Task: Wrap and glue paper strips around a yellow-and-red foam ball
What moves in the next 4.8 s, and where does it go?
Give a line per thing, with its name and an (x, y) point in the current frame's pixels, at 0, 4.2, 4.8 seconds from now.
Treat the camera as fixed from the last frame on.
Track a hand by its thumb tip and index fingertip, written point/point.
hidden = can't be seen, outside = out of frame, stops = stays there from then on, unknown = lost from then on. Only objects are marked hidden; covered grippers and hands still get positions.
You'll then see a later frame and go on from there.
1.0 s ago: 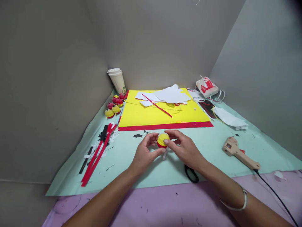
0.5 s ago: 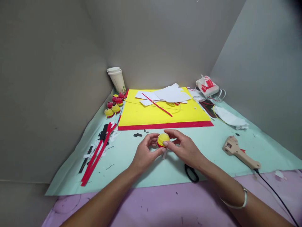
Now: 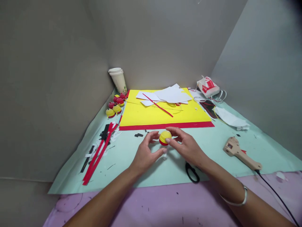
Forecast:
black-handled scissors: (190, 170) (190, 170) (190, 162)
left hand: (165, 148)/(160, 134) (198, 226)/(210, 214) (150, 141)/(148, 129)
right hand: (166, 140)/(165, 131) outside (194, 168)/(192, 163)

